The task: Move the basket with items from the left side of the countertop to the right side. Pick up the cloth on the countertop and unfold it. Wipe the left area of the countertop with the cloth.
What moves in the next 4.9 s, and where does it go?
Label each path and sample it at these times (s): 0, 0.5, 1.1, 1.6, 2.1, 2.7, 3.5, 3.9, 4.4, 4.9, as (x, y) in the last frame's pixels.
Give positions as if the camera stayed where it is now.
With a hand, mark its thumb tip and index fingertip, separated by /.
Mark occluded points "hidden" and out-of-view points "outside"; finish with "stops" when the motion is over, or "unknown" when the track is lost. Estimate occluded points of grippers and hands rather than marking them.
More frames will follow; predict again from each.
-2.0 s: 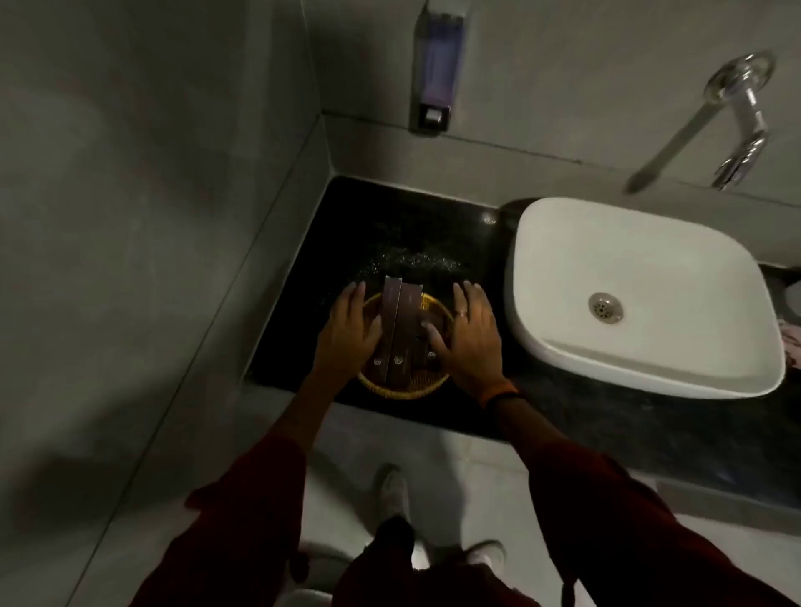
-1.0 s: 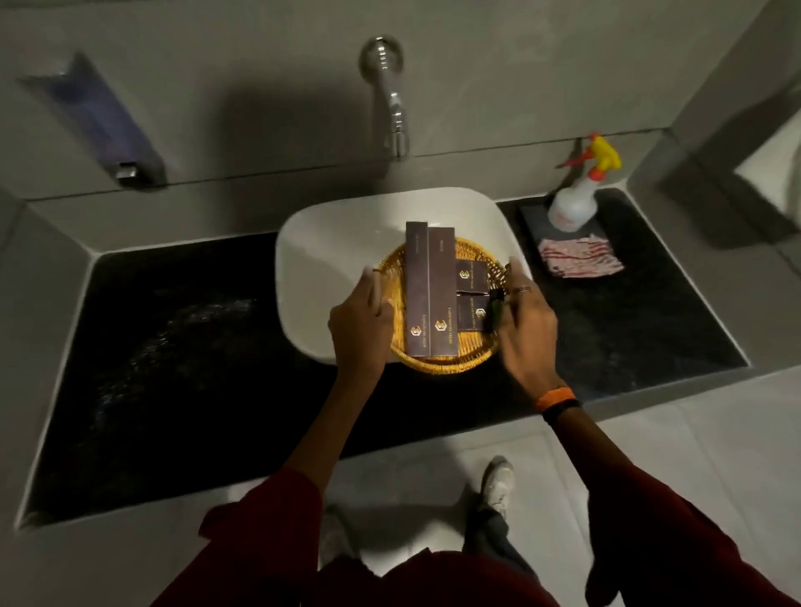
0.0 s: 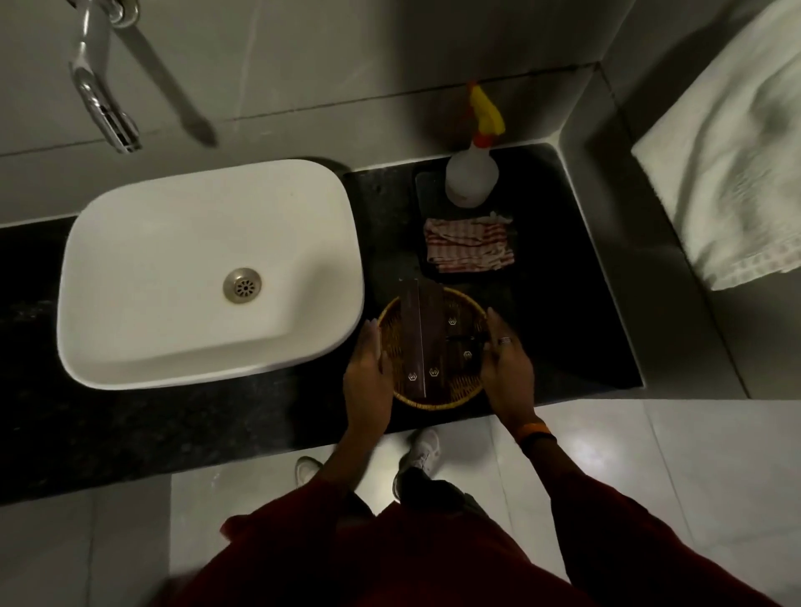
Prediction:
red and white checked cloth: (468, 244) (469, 245) (456, 233) (145, 360) (35, 444) outside outside outside (51, 447) (123, 414)
left hand: (387, 353)/(370, 320) (441, 244)/(433, 217) (431, 230)/(426, 211) (57, 367)/(16, 356) outside outside outside outside outside (26, 432)/(9, 397)
right hand: (483, 345)/(492, 312) (486, 245)/(505, 225) (478, 220)/(475, 218) (138, 389)/(154, 322) (20, 462)/(55, 410) outside outside outside outside (45, 422)/(79, 376)

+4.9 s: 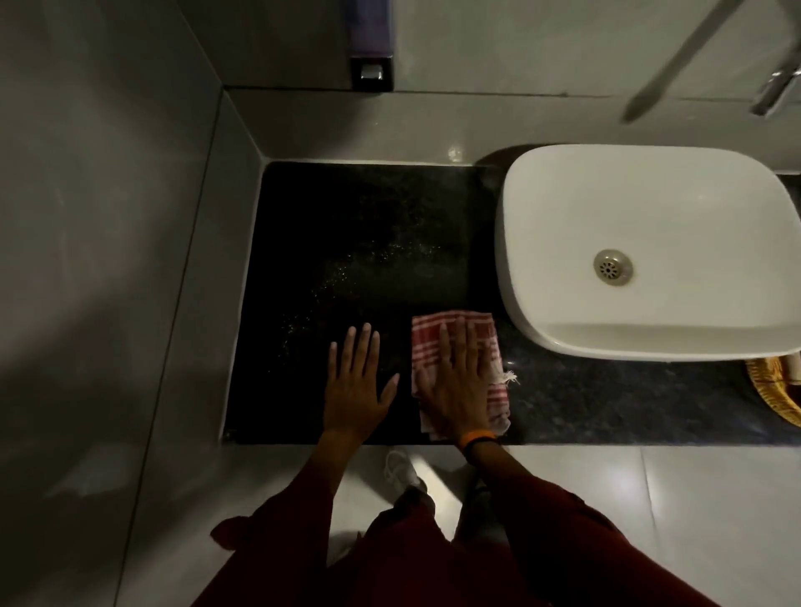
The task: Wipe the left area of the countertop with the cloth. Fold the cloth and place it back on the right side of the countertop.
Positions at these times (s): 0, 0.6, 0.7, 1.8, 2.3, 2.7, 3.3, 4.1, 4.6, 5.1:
red and white checked cloth: (459, 373) (396, 248) (375, 254) (308, 331) (315, 390) (343, 396) (430, 426) (449, 387) (571, 433) outside
left hand: (394, 374)/(370, 335) (396, 372)/(372, 331) (395, 374)/(369, 332) (322, 314)/(287, 291) (305, 362)/(263, 362) (279, 344)/(265, 325) (351, 346)/(340, 323) (425, 377)/(411, 363) (557, 445)/(573, 400) outside
right hand: (421, 368)/(449, 328) (355, 251)/(371, 215) (339, 259)/(351, 221) (423, 358)/(459, 316) (370, 396)/(385, 347) (334, 443)/(310, 420) (433, 420)/(423, 420) (477, 388)/(484, 409) (634, 467)/(640, 428) outside

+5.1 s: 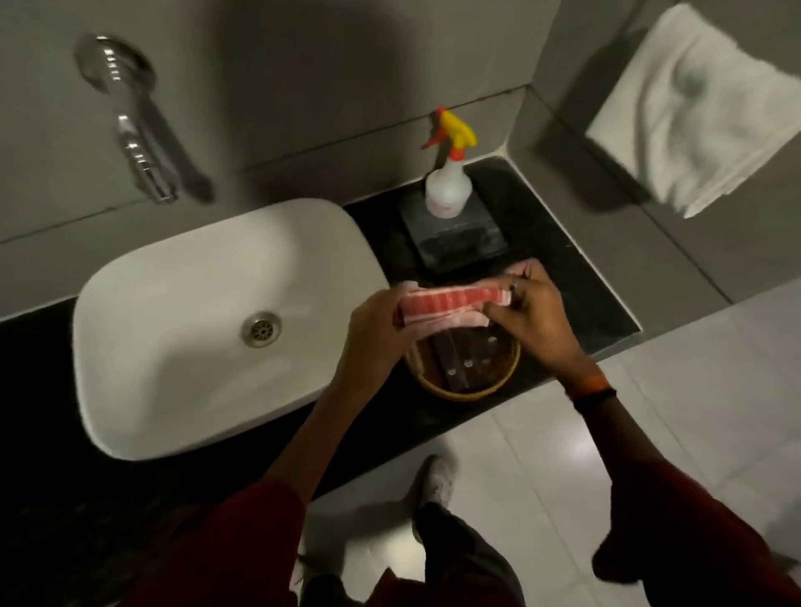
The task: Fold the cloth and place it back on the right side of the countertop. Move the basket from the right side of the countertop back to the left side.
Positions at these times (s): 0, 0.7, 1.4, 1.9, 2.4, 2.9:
round wicker basket with brown boxes: (463, 353) (463, 353) (450, 399) (183, 548) (36, 496) (19, 493)
red and white checked cloth: (451, 305) (463, 242) (465, 238) (465, 238) hidden hidden
left hand: (433, 322)/(417, 293) (442, 251)/(443, 240) (405, 403)/(393, 371) (78, 588)/(80, 558) outside outside
right hand: (484, 313)/(479, 293) (497, 236)/(491, 223) (496, 357)/(492, 362) (217, 497)/(217, 504) (51, 459)/(52, 473) (6, 464)/(50, 430)

